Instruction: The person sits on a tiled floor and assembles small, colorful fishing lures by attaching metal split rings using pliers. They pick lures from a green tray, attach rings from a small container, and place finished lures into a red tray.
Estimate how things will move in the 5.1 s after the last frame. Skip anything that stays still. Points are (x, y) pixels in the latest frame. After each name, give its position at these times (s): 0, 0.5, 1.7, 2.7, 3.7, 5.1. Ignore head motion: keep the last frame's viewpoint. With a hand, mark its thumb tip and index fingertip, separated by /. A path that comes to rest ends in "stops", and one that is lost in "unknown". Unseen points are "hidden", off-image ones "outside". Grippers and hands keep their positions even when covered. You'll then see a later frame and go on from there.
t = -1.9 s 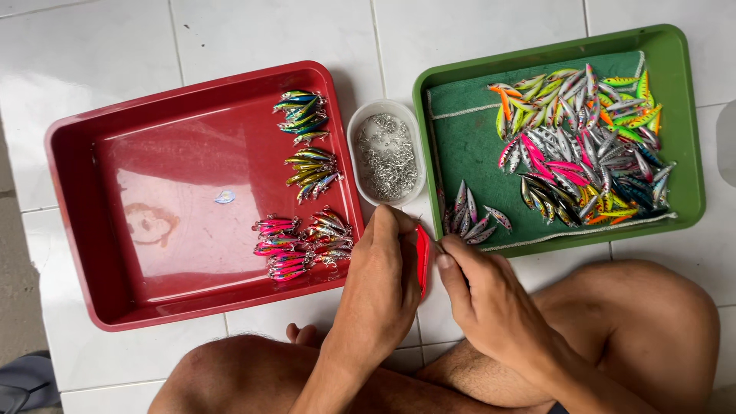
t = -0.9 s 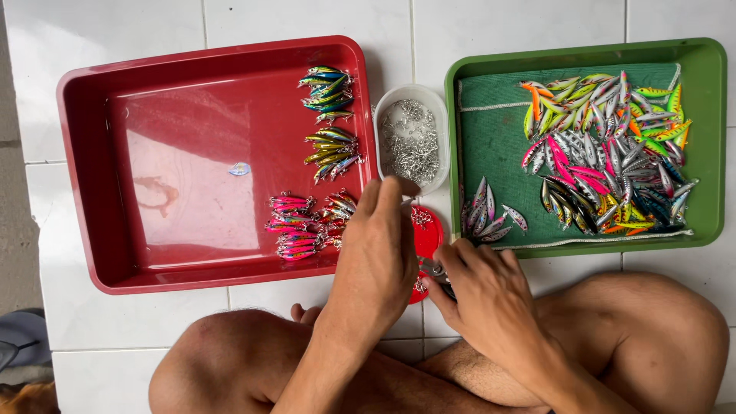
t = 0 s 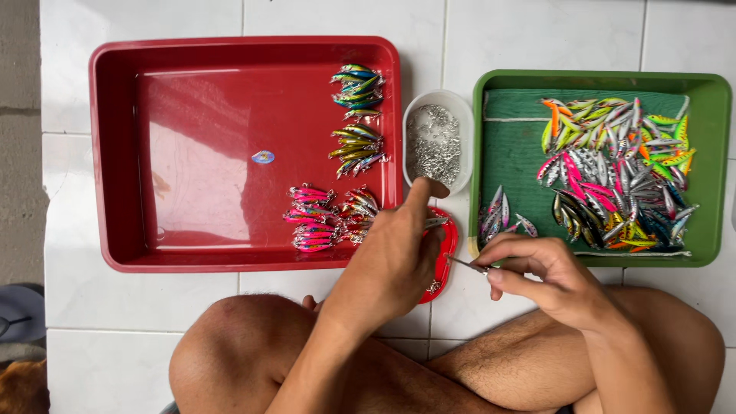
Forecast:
black-handled split ring pliers: (483, 268) (502, 265) (551, 249) (509, 280) (500, 274) (493, 252)
silver spotted fishing lure: (434, 222) (448, 225) (479, 237) (457, 221) (461, 221) (466, 204)
small metal fishing hook: (446, 255) (469, 254) (504, 256) (492, 225) (495, 223) (479, 209)
left hand: (437, 232)/(439, 216) (474, 241)/(472, 200) (517, 255)/(512, 214) (492, 230)/(468, 184) (498, 227)/(469, 189) (474, 223)/(476, 216)
right hand: (488, 279)/(474, 269) (511, 278)/(493, 265) (505, 267)/(522, 250) (524, 268)/(485, 295) (517, 271)/(474, 284) (494, 243)/(465, 257)

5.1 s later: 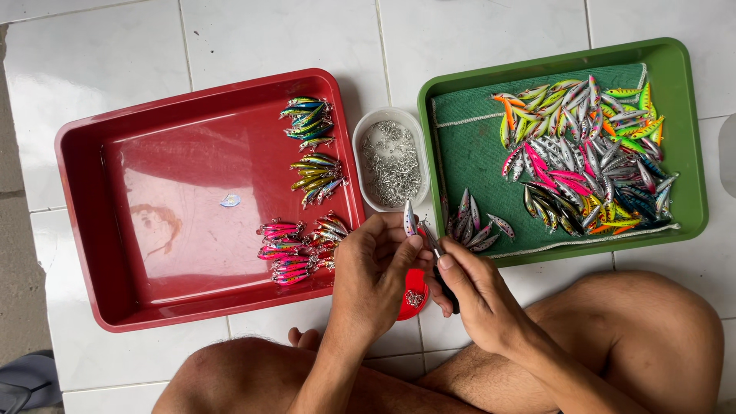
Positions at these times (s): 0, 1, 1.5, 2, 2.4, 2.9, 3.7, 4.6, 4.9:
black-handled split ring pliers: (443, 265) (455, 278) (463, 280) (439, 249) (438, 248) (445, 274) (454, 260) (453, 252) (455, 252)
silver spotted fishing lure: (409, 220) (413, 219) (418, 217) (416, 220) (416, 217) (415, 216) (394, 216) (250, 200) (273, 193)
left hand: (420, 238)/(422, 230) (417, 236)/(419, 229) (417, 236)/(421, 231) (418, 235)/(421, 228) (417, 234)/(420, 229) (419, 233)/(419, 226) (398, 239)/(398, 221) (235, 196)/(250, 199) (256, 191)/(272, 195)
right hand: (440, 255)/(419, 272) (451, 254)/(441, 289) (457, 256)/(443, 281) (441, 257)/(440, 269) (440, 255)/(426, 269) (446, 251)/(423, 269) (457, 237)/(429, 259) (453, 226)/(429, 248) (455, 228)/(429, 250)

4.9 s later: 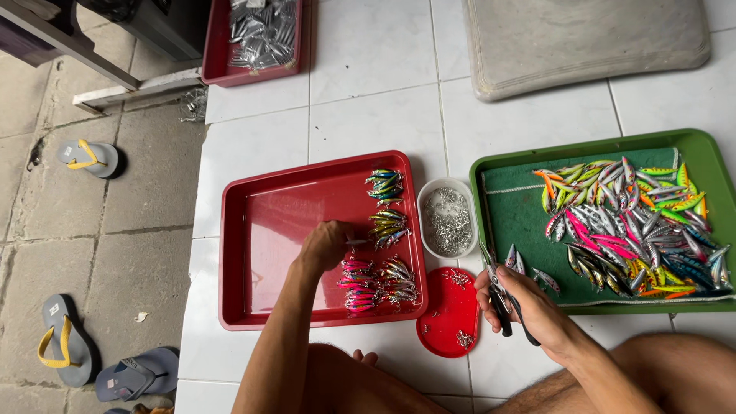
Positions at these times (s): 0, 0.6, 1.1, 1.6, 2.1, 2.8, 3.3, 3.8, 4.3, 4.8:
black-handled split ring pliers: (499, 293) (501, 294) (703, 227) (545, 253) (521, 269) (507, 343) (503, 344) (507, 342) (518, 328) (517, 326)
silver spotted fishing lure: hidden hidden hidden hidden hidden (432, 245) (446, 254) (444, 270) (442, 292) (439, 290)
small metal fishing hook: hidden hidden hidden hidden hidden hidden hidden (460, 341) (473, 321) (469, 314)
left hand: (343, 239)/(354, 243) (342, 247)/(356, 248) (351, 252)/(360, 246) (358, 239)/(364, 231) (487, 305)/(479, 272) (427, 256)/(450, 247) (442, 266)/(458, 251) (442, 279)/(438, 284) (453, 301)/(466, 298) (465, 310)/(471, 303)
right hand: (499, 272)/(477, 290) (500, 271)/(480, 290) (662, 212)/(663, 205) (545, 274)/(545, 259) (485, 281)/(499, 267) (505, 363)/(506, 340) (499, 360)/(503, 342) (498, 357)/(497, 341) (515, 343)/(508, 328) (513, 343)/(502, 324)

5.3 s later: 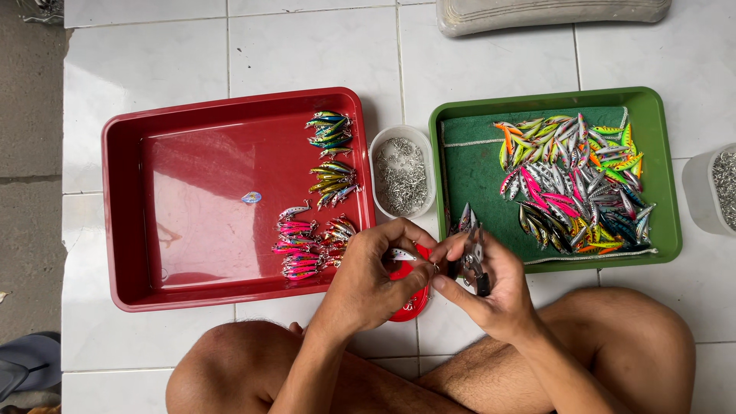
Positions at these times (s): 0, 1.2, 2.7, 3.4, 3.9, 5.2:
black-handled split ring pliers: (475, 265) (482, 279) (450, 275) (454, 281) (464, 273) (449, 262)
silver spotted fishing lure: (401, 254) (416, 252) (401, 233) stops
small metal fishing hook: (436, 267) (447, 256) hidden hidden hidden hidden
left hand: (426, 268)/(434, 255) (446, 257)/(447, 260) (433, 234)/(437, 234) (435, 237)/(438, 236) (432, 236)/(437, 232) (437, 240)/(440, 238)
right hand: (436, 279)/(451, 261) (453, 261)/(458, 260) (453, 272)/(430, 282) (457, 273)/(430, 280) (449, 266)/(448, 245) (451, 273)/(434, 282)

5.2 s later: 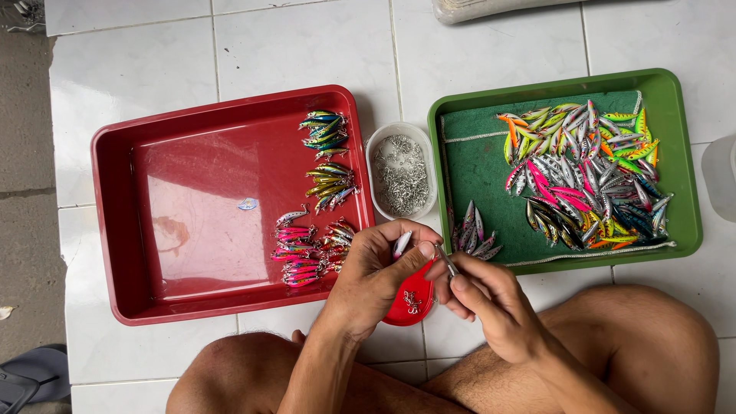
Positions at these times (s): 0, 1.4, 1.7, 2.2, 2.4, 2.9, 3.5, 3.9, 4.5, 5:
black-handled split ring pliers: (451, 268) (453, 293) (451, 290) (452, 289) (460, 278) (452, 279) (443, 255) (456, 289) (461, 290) (454, 297)
left hand: (436, 247)/(440, 244) (434, 242)/(440, 244) (434, 244)/(440, 246) (427, 238)/(434, 232) (411, 233)/(417, 232) (417, 237)/(420, 240) (420, 242)/(418, 249) (422, 251)/(417, 243) (421, 268)/(417, 251) (422, 276)/(419, 251)
right hand: (454, 280)/(436, 289) (461, 279)/(430, 300) (458, 280)/(426, 303) (457, 273)/(432, 296) (459, 260)/(438, 284) (449, 266)/(435, 287) (447, 266)/(445, 283) (459, 262)/(435, 297) (457, 265)/(435, 300) (457, 270)/(435, 291)

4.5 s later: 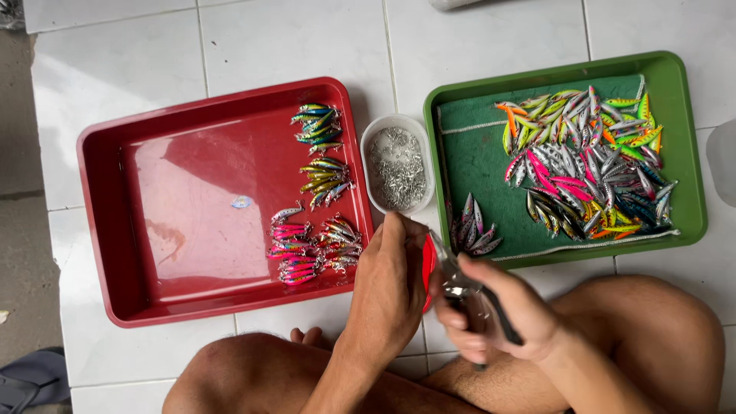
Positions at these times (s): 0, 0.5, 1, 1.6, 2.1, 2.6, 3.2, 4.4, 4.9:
black-handled split ring pliers: (460, 287) (453, 295) (441, 258) (477, 271) (479, 312) (463, 308) (498, 318) (466, 265) (492, 258)
silver spotted fishing lure: hidden hidden hidden (391, 226) hidden hidden (418, 290) (382, 236) (411, 245)
small metal fishing hook: hidden hidden hidden hidden hidden hidden (435, 318) (421, 247) (446, 251)
left hand: (418, 265)/(414, 248) (419, 274)/(416, 248) (421, 258)/(419, 250) (374, 247)/(387, 239) (382, 233)/(388, 218) (395, 242)/(397, 208) (437, 308)/(450, 271) (410, 232)/(382, 192) (439, 246)/(414, 199)
right hand: (455, 262)/(433, 297) (456, 266)/(433, 288) (448, 272)/(446, 273) (464, 289)/(473, 268) (471, 324)/(477, 300) (460, 320)/(461, 301) (487, 344)/(471, 322) (443, 281)/(437, 250) (452, 262)/(471, 252)

